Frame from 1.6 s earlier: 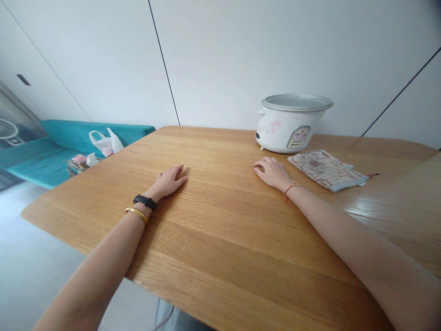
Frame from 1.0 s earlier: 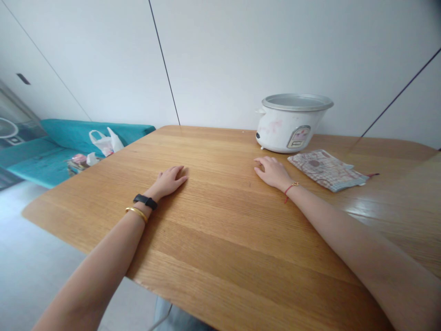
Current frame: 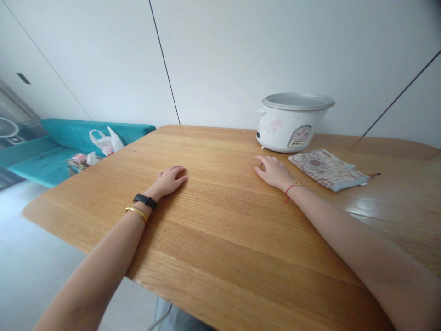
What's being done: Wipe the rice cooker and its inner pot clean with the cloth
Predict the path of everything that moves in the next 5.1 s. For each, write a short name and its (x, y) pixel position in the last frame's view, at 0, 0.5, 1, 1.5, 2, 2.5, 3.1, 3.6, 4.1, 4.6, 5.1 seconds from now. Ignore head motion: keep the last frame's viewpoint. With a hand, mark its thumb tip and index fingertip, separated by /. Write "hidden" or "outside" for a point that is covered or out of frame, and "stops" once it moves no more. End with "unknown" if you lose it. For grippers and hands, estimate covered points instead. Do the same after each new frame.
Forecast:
white rice cooker body: (290, 127) (290, 127) (290, 127) (290, 127) (290, 127) (290, 127) (290, 127) (290, 127) (287, 128) (250, 137) (184, 141)
grey metal inner pot: (298, 101) (298, 101) (298, 101) (298, 101) (298, 101) (298, 101) (298, 101) (298, 101) (295, 103) (252, 109) (181, 114)
left hand: (187, 176)/(185, 170) (186, 176)/(182, 163) (186, 176)/(183, 165) (187, 176)/(185, 170) (187, 176)/(185, 169) (187, 176)/(183, 162) (186, 176)/(184, 167) (186, 176)/(185, 169) (187, 176)/(187, 170) (189, 174)/(186, 166) (191, 162)/(154, 136)
right hand: (257, 168)/(254, 160) (257, 168)/(254, 162) (257, 167)/(254, 167) (257, 168)/(254, 162) (256, 168)/(254, 164) (256, 168)/(254, 167) (257, 168)/(255, 161) (261, 158)/(266, 143) (290, 120)/(303, 111) (240, 130)/(249, 121) (156, 128)/(161, 111)

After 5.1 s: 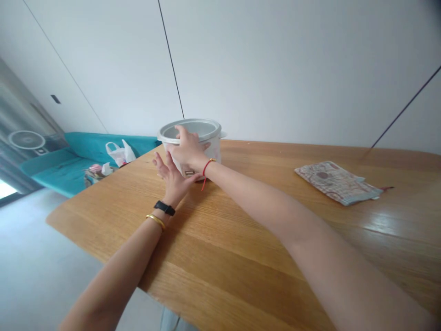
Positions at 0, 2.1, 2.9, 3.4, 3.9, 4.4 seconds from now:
white rice cooker body: (194, 154) (146, 154) stops
grey metal inner pot: (192, 130) (139, 132) stops
patterned cloth: (337, 183) (257, 186) (162, 194) (124, 198) stops
left hand: (200, 173)/(167, 149) (215, 187)/(214, 182) unknown
right hand: (170, 143)/(174, 128) (231, 183)/(228, 178) (266, 173)/(266, 170) (269, 171)/(268, 171) (264, 178)/(262, 177) (264, 178)/(262, 176)

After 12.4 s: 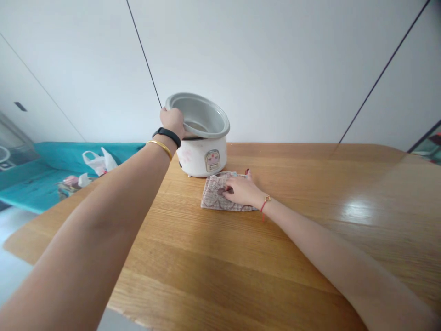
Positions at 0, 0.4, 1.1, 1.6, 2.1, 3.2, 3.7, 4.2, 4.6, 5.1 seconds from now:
grey metal inner pot: hidden (182, 86) (192, 160) (197, 166) (203, 174) (211, 180) (207, 176) (217, 181) (206, 178) (218, 176)
patterned cloth: (226, 192) (230, 195) (235, 170) (241, 145) (227, 176) (216, 168) (197, 206) (182, 153) (235, 172) (260, 181)
right hand: (224, 193)/(228, 194) (226, 170)/(227, 165) unknown

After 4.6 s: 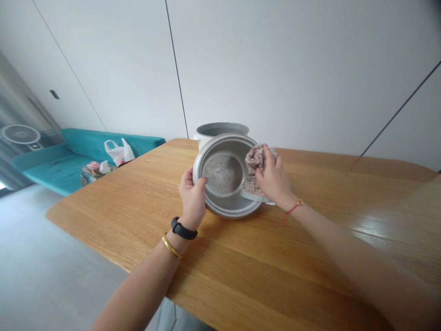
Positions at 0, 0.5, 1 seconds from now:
grey metal inner pot: (229, 175) (242, 174) (239, 162)
patterned cloth: (257, 172) (286, 183) (292, 153)
left hand: (207, 176)/(201, 166) (234, 209)/(232, 182) (222, 181)/(207, 198)
right hand: (257, 169)/(263, 147) (284, 173)/(283, 154) (297, 137)/(299, 119)

